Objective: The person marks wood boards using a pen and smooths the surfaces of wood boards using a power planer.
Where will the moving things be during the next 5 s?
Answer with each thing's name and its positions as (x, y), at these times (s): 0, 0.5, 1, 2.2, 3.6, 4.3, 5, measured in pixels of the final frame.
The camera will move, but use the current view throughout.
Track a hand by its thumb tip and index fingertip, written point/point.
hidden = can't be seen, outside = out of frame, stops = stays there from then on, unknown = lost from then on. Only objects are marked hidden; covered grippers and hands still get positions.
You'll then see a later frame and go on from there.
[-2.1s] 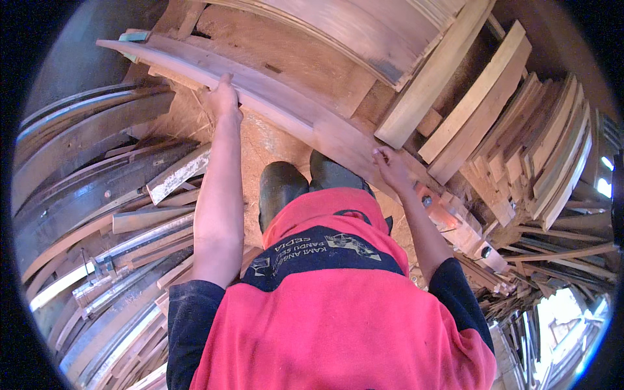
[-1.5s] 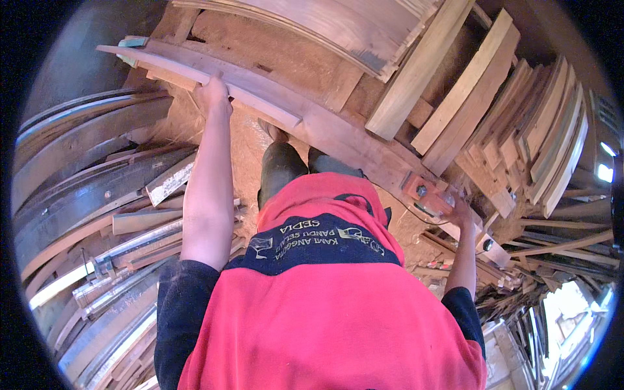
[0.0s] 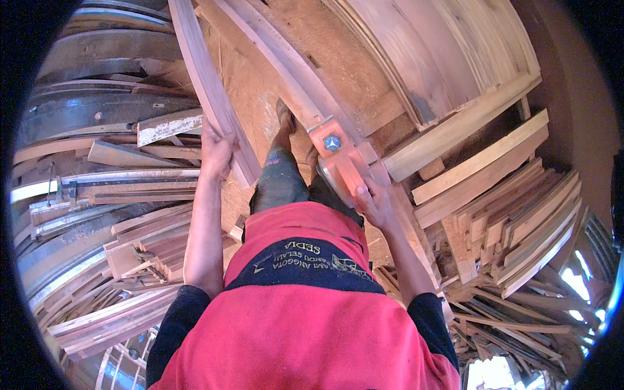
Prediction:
long pinkish wood board: (210, 88) (205, 87) (206, 94) (208, 92) (259, 54) stops
orange power planer: (341, 161) (338, 152) (330, 137) (287, 32) (394, 223) (394, 229) (409, 241)
left hand: (235, 136)/(216, 106) (229, 139)/(209, 109) (227, 141)/(207, 110) (230, 138)/(210, 109) (293, 73)/(292, 65) (295, 73)/(295, 64) (301, 76)/(285, 69)
right hand: (356, 186)/(352, 189) (356, 174)/(353, 184) (344, 156)/(339, 165) (278, 35)/(297, 32) (395, 250)/(401, 238) (402, 252)/(407, 238) (370, 193)/(380, 176)

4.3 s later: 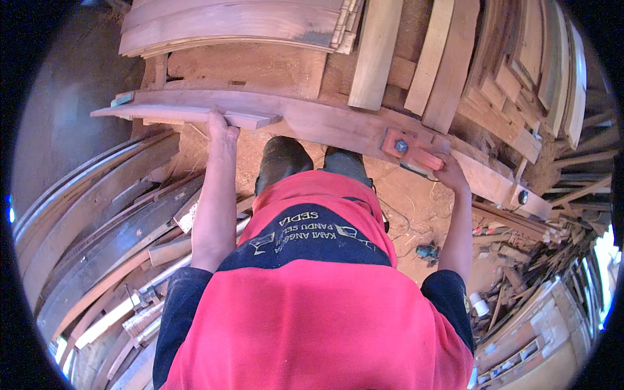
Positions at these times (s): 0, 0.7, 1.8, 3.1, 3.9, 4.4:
long pinkish wood board: (190, 115) (194, 110) (195, 105) (128, 94) stops
orange power planer: (412, 153) (435, 154) stops
left hand: (222, 104)/(221, 98) (229, 102)/(221, 106) (230, 99)/(216, 113) (99, 104)/(107, 91) stops
right hand: (436, 170)/(431, 154) (345, 137)/(341, 116) (280, 121)/(276, 108) (171, 96)/(170, 83) (173, 94)/(165, 76) (169, 97)/(166, 86)

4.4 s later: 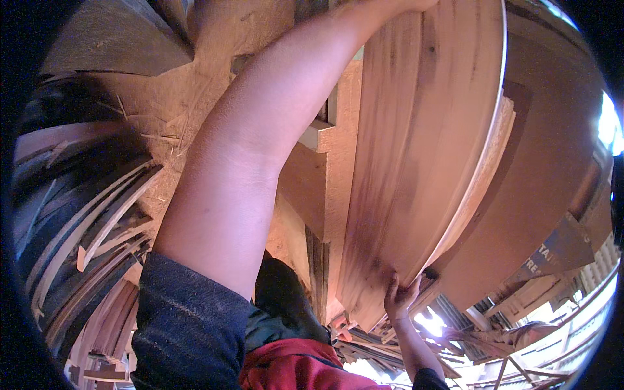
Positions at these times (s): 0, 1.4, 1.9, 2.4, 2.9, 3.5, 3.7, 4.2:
long pinkish wood board: (439, 156) (331, 134) (323, 138) (334, 140) (323, 133) (329, 137) (336, 144) (335, 130)
left hand: outside (431, 155)/(406, 88) (425, 153)/(396, 89) (429, 175)/(389, 106) (429, 205)/(392, 146) (449, 212)/(421, 148) (453, 209)/(422, 145) (439, 214)/(409, 155)
right hand: (395, 275)/(408, 269) (381, 274)/(391, 259) (372, 272)/(384, 255) (368, 275)/(383, 260) (375, 280)/(387, 268) (370, 291)/(381, 275) (367, 294)/(376, 278) (376, 287)/(387, 270)

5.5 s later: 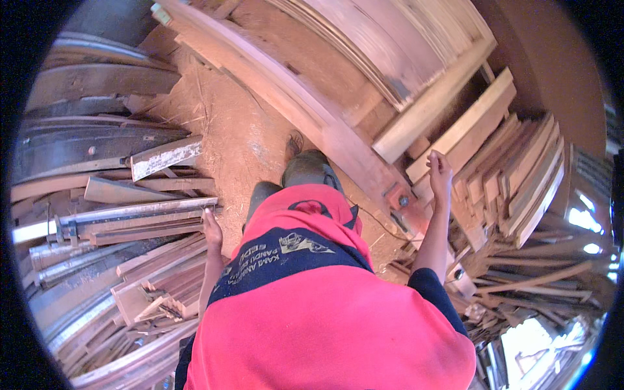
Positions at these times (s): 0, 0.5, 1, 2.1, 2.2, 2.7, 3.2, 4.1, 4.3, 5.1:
long pinkish wood board: (258, 63) (258, 63) (258, 63) (258, 63) (258, 63) (234, 41) (255, 9) outside outside outside
orange power planer: (408, 210) (405, 208) (400, 211) (296, 170) (271, 142) (180, 58) (177, 27) (183, 17) (175, 12) outside
left hand: (207, 211)/(211, 209) (217, 172)/(223, 168) (234, 128)/(237, 130) (133, 16)/(137, 17) (133, 4)/(138, 5) outside outside unknown
right hand: (431, 154)/(431, 151) (417, 226)/(425, 216) (412, 231)/(414, 221) (313, 197)/(311, 181) (281, 174)/(282, 160) (173, 69)/(180, 59) (171, 20)/(182, 34) (178, 13)/(187, 23) (170, 9)/(179, 15) (139, 0)/(147, 2)

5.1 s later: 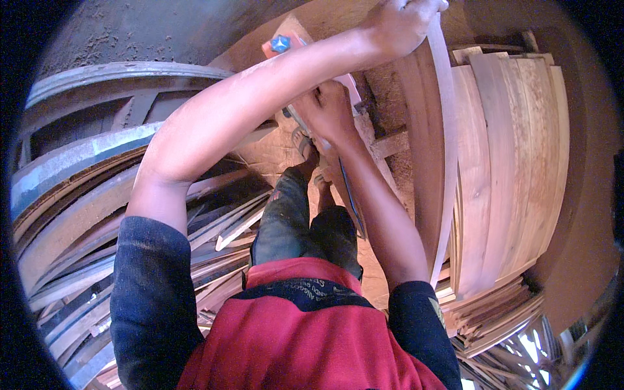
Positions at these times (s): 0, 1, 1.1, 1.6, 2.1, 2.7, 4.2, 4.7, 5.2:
long pinkish wood board: (434, 146) (362, 159) (363, 159) (368, 154) (372, 185) (377, 218) (377, 218) (377, 218) (380, 224)
orange power planer: (307, 73) (272, 204) (275, 203) (282, 212) (301, 244) (370, 336) (416, 323) stops
left hand: (434, 13)/(438, 11) (293, 29)/(308, 46) (296, 34)/(306, 45) (302, 30)/(317, 50) (305, 39)/(312, 27) (344, 215)/(352, 201) (355, 289)/(348, 277) (394, 293)/(395, 282) (351, 267)/(348, 257)
right hand: (289, 87)/(296, 83) (269, 238)/(267, 214) (274, 238)/(271, 213) (284, 246)/(280, 224) (304, 279)/(302, 257) (352, 357)/(361, 347) (418, 332)/(421, 326) (407, 307)/(415, 302) (402, 290)/(409, 286)

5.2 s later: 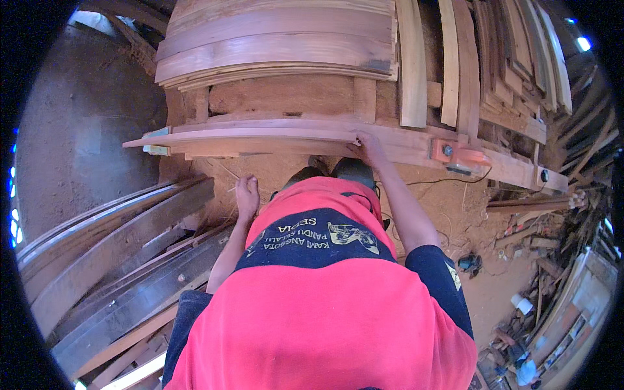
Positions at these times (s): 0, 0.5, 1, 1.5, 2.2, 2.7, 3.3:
long pinkish wood board: (249, 136) (247, 131) (241, 141) (241, 141) (267, 137) (277, 120) (280, 115)
dark pen: hidden hidden hidden hidden (292, 247) (321, 223) (295, 162)
left hand: (254, 179)/(251, 177) (242, 180)/(240, 179) (256, 205)/(255, 204) (254, 193)/(255, 190) (269, 131)/(273, 113) (268, 124)/(268, 111) (263, 126)/(263, 111)
right hand: (348, 144)/(349, 133) (356, 143)/(357, 131) outside/(240, 379) outside (286, 233)/(287, 229) (327, 211)/(330, 205) (291, 157)/(297, 147)

